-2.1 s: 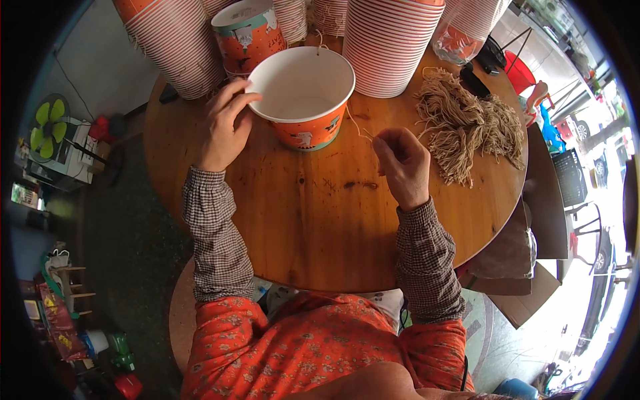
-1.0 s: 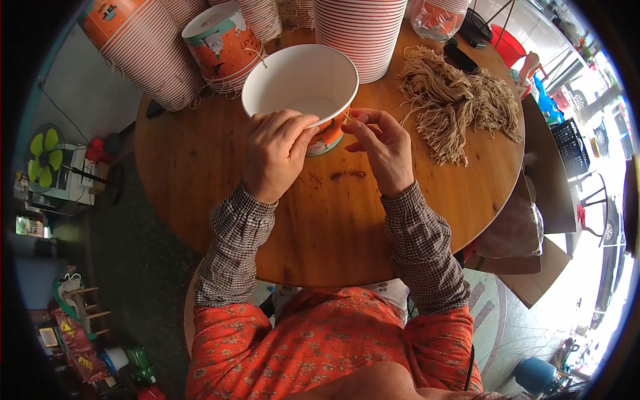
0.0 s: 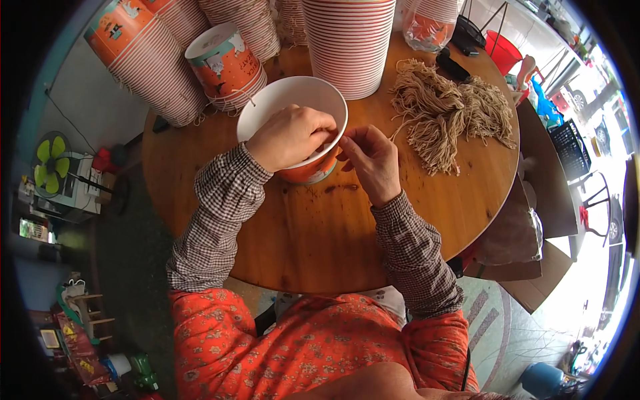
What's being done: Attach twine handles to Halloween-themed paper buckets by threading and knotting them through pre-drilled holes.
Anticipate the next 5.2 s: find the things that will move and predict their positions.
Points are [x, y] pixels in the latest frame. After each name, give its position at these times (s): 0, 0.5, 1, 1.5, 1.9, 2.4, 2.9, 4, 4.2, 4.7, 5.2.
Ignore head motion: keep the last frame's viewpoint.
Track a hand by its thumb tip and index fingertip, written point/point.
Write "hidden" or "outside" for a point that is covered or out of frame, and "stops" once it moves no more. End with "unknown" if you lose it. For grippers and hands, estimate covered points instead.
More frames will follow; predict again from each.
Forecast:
orange Halloween paper bucket: [295, 128] [293, 129] [305, 137] [289, 137] [299, 126] [318, 121] [345, 113] [346, 121] [347, 121] [348, 123] [342, 121]
piece of tan twine: [338, 146] [333, 146] [330, 127] [342, 142] [332, 147] [365, 150] [366, 119] [356, 119] [351, 119] [358, 120] [347, 117]
left hand: [329, 132]/[335, 129] [326, 141]/[332, 138] [318, 113]/[321, 114] [340, 146]/[338, 138] [330, 157]/[330, 144] [329, 170]/[339, 166] [358, 167]/[366, 159] [355, 159]/[350, 151] [360, 161]/[352, 153] [350, 155]/[347, 152] [339, 142]/[341, 141]
right hand: [342, 138]/[343, 138] [338, 145]/[340, 141] [340, 143]/[343, 138] [337, 147]/[333, 147] [339, 150]/[337, 142] [378, 128]/[381, 114] [371, 140]/[373, 134] [366, 149]/[372, 138] [365, 150]/[369, 144] [370, 140]/[374, 135] [360, 142]/[364, 137]

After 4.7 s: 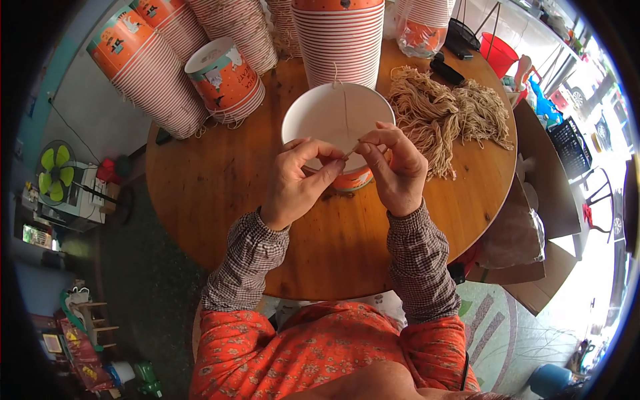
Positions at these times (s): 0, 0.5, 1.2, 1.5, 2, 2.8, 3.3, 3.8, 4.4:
piece of tan twine: [348, 130] [338, 127] [333, 127] [339, 127] [338, 125] [334, 126] [336, 127] [334, 128] [339, 127]
left hand: [342, 163]/[339, 161] [331, 152]/[333, 150] [328, 149]/[331, 145] [337, 158]/[340, 147] [342, 162]/[338, 144] [328, 154]/[331, 146] [333, 157]/[332, 151] [334, 160]/[333, 154] [338, 162]/[338, 155]
right hand: [361, 149]/[364, 143] [352, 151]/[354, 146] [350, 158]/[354, 153] [352, 153]/[354, 150] [352, 153]/[355, 144] [349, 157]/[351, 143] [350, 156]/[352, 142] [351, 158]/[353, 142] [356, 154]/[359, 140]

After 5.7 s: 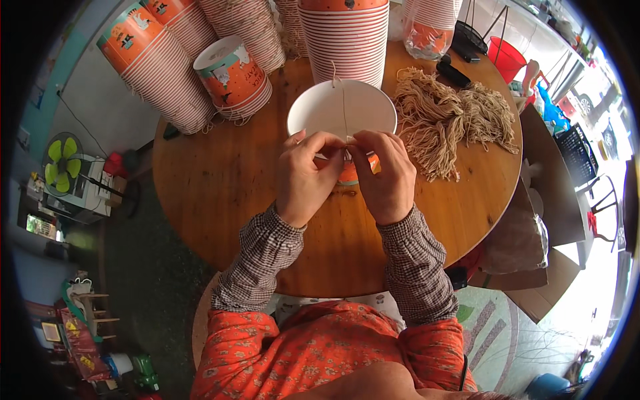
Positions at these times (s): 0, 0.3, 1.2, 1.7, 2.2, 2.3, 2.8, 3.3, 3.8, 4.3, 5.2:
left hand: [341, 151]/[339, 147] [338, 146]/[337, 140] [335, 139]/[336, 138] [337, 141]/[339, 139] [344, 147]/[344, 142] [346, 150]/[346, 144] [348, 150]/[347, 142] [342, 145]/[339, 140] [333, 139]/[330, 133] [328, 146]/[327, 141] [338, 160]/[338, 153]
right hand: [355, 148]/[360, 139] [354, 147]/[360, 136] [347, 153]/[349, 143] [352, 149]/[352, 138] [355, 146]/[355, 137] [353, 148]/[354, 138] [353, 148]/[357, 141] [349, 148]/[357, 143] [348, 153]/[349, 142] [343, 157]/[346, 145] [352, 154]/[358, 151]

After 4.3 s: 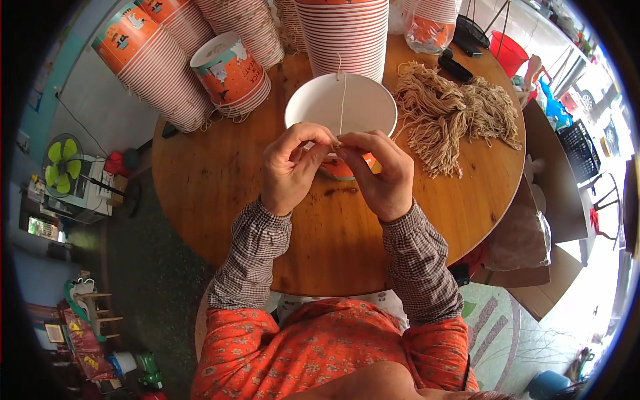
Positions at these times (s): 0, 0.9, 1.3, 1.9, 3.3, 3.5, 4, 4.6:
left hand: [328, 143]/[326, 139] [338, 157]/[338, 151] [337, 156]/[341, 152] [334, 154]/[335, 149] [340, 158]/[338, 151] [343, 156]/[341, 150] [331, 151]/[329, 146] [328, 151]/[325, 145]
right hand: [343, 154]/[346, 143] [352, 151]/[359, 148] [364, 141]/[363, 138] [369, 137]/[369, 128] [357, 149]/[358, 146] [357, 149]/[358, 146] [361, 148]/[364, 140] [347, 158]/[353, 148]

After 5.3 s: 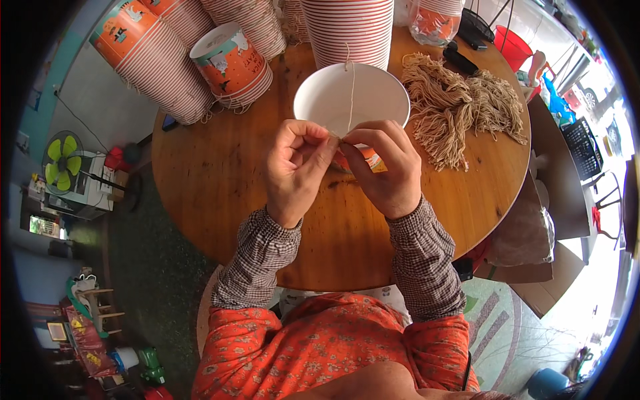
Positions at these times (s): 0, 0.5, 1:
right hand: [348, 152]/[355, 138] [368, 139]/[369, 132] [358, 145]/[359, 138]

